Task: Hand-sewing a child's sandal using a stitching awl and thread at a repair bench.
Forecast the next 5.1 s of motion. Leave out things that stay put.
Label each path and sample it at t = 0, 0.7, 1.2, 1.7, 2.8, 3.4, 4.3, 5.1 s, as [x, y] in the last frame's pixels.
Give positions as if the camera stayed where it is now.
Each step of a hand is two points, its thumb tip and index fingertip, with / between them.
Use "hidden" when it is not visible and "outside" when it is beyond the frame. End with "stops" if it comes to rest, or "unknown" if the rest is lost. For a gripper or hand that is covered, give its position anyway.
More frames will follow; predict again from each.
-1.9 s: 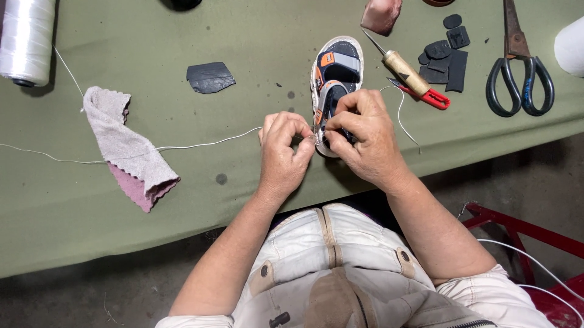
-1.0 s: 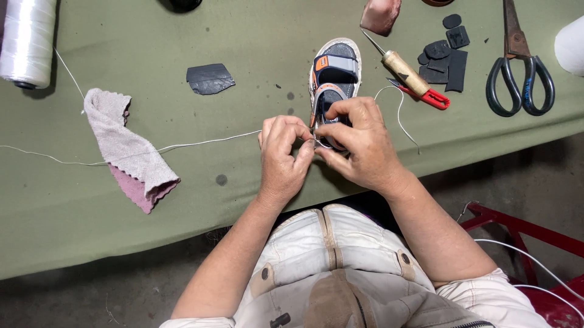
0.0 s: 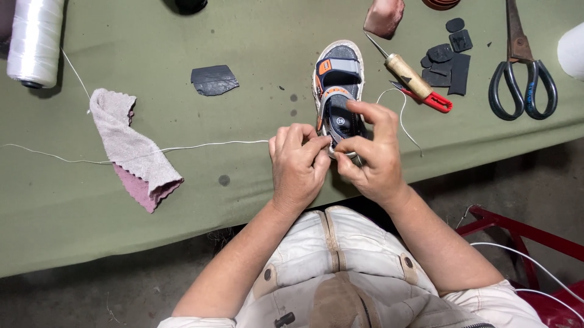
length of white thread: [251, 142] [258, 143] [264, 144] [268, 149] [261, 148] [240, 150] [245, 151] [250, 149]
left hand: [325, 149]/[328, 145] [331, 146]/[327, 145] [330, 173]/[318, 172] [254, 270]/[219, 253] [323, 162]/[323, 159] [300, 155]/[285, 161] [312, 167]/[314, 139] [313, 153]/[300, 166]
right hand: [334, 151]/[339, 149] [340, 156]/[342, 157] [337, 157]/[342, 157] [348, 148]/[348, 151] [339, 187]/[329, 183] [373, 147]/[402, 166] [354, 186]/[366, 186] [343, 144]/[354, 137]

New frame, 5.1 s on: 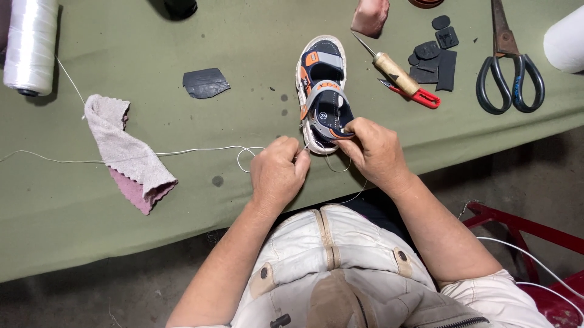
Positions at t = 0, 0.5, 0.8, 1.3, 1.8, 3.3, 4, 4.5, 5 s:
child's navy, grey and orange sandal: [324, 95] [330, 93] [324, 83] [323, 107] [319, 102] [319, 123] [325, 127] [330, 134] [326, 136]
wooden-handled stitching awl: [390, 69] [390, 69] [390, 69] [390, 69] [390, 69] [387, 64] [366, 143] [358, 155] [354, 155]
length of white thread: [245, 149] [241, 147] [240, 148] [239, 147] [234, 145] [217, 146] stops
left hand: [306, 151]/[294, 164] [319, 146]/[315, 148] [313, 130]/[309, 131] [305, 129]/[282, 145] [294, 139]/[269, 147] [275, 117]/[272, 105] [292, 125]/[283, 110] [295, 130]/[293, 121] [297, 133]/[291, 126]
right hand: [336, 141]/[346, 133] [341, 139]/[364, 108] [333, 174]/[340, 174] [392, 123]/[382, 158] [388, 97]/[385, 127] [386, 77]/[393, 57] [378, 155]/[369, 135] [369, 170]/[362, 147] [367, 170]/[360, 148]

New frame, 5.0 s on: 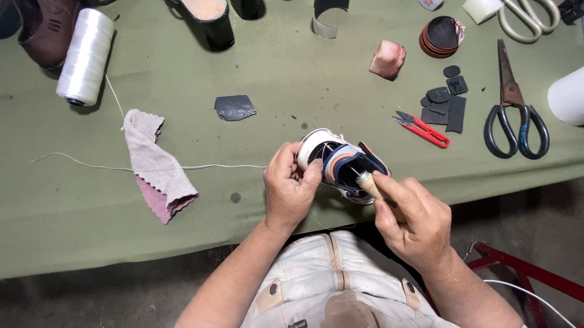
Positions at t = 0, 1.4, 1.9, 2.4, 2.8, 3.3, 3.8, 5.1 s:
child's navy, grey and orange sandal: [341, 165] [335, 168] [335, 167] [335, 169] [334, 168] [334, 168] [336, 170] [332, 178]
wooden-handled stitching awl: [369, 184] [336, 190] [333, 188] [327, 189] [328, 186] [331, 189] [334, 194] [327, 207]
length of white thread: [248, 166] [248, 166] [248, 166] [248, 166] [248, 166] [248, 166] [248, 166] [224, 164]
left hand: [316, 160]/[310, 153] [308, 156]/[304, 154] [306, 157]/[302, 159] [303, 159]/[300, 165] [300, 159]/[298, 165] [303, 163]/[295, 163] [307, 156]/[304, 148] [282, 153]/[284, 154]
right hand: [379, 200]/[373, 179] [340, 208]/[337, 183] [336, 207]/[333, 181] [332, 204]/[330, 177] [336, 195]/[328, 171] [326, 198]/[325, 179] [330, 206]/[328, 197] [317, 216]/[326, 220]

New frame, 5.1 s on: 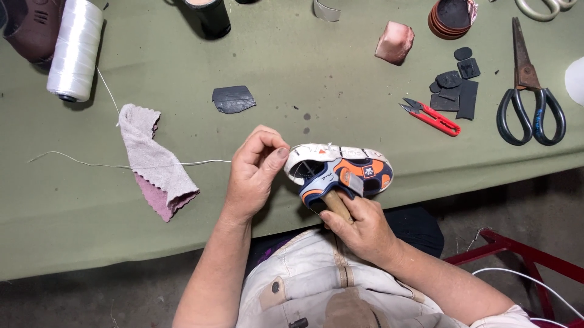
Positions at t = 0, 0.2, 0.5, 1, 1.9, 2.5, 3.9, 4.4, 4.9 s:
wooden-handled stitching awl: [334, 203] [333, 206] [331, 208] [333, 205] [345, 197] [344, 196] [340, 204] stops
left hand: [285, 147]/[287, 148] [284, 153]/[286, 147] [282, 161]/[294, 148] [285, 153]/[291, 153] [296, 150]/[296, 145] [302, 151]/[301, 154] [291, 140]/[291, 145] [293, 161]/[293, 161] [292, 155]/[292, 151]
right hand: [323, 211]/[333, 216] [326, 210]/[336, 218] [325, 214]/[335, 220] [324, 214]/[332, 222] [338, 205]/[330, 195] [344, 204]/[331, 191] [328, 214]/[329, 205] [329, 211]/[329, 204] [328, 215]/[329, 190]

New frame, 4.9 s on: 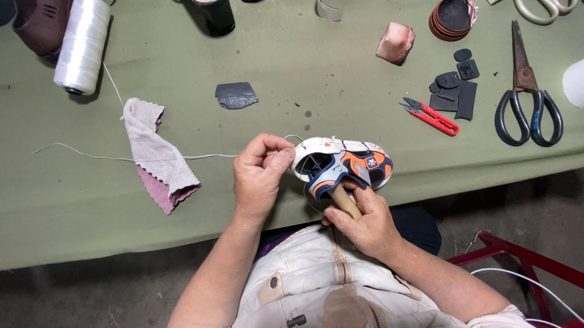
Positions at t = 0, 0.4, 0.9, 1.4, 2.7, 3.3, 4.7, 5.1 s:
wooden-handled stitching awl: [341, 198] [346, 197] [347, 195] [335, 184] [345, 182] [340, 188] stops
length of white thread: [229, 156] [239, 155] stops
left hand: [293, 150]/[293, 146] [292, 156]/[300, 135] [304, 158]/[308, 148] [294, 147]/[299, 157] [293, 144]/[298, 130] [289, 141]/[300, 138] [295, 145]/[298, 137] [294, 145]/[298, 138]
right hand: [327, 211]/[328, 186] [340, 206]/[333, 180] [342, 204]/[334, 188] [337, 196]/[331, 164] [345, 190]/[335, 164] [338, 198]/[331, 171] [341, 194]/[332, 169] [343, 201]/[333, 178]

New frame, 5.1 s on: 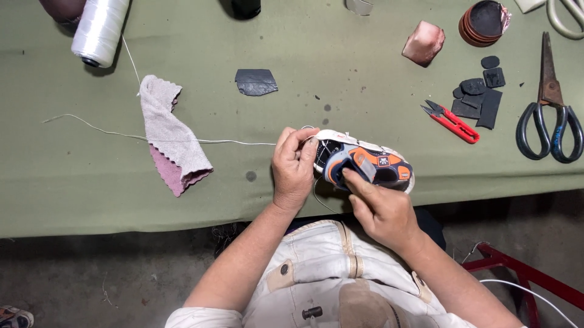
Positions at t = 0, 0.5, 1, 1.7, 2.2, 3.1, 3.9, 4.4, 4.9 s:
wooden-handled stitching awl: [356, 187] [365, 181] [360, 181] [361, 175] [359, 180] stops
left hand: [311, 138]/[315, 131] [312, 139]/[315, 131] [314, 140]/[315, 137] [314, 139]/[313, 135] [314, 140]/[313, 138] [311, 139]/[311, 136] [320, 136]/[320, 133] [320, 138]/[316, 139] [316, 141]/[313, 143]
right hand: [355, 199]/[347, 174] [371, 192]/[359, 168] [359, 193]/[354, 166] [367, 185]/[360, 157] [359, 191]/[360, 173] [365, 186]/[348, 180] [362, 186]/[347, 162] [359, 184]/[353, 158] [360, 191]/[356, 162]

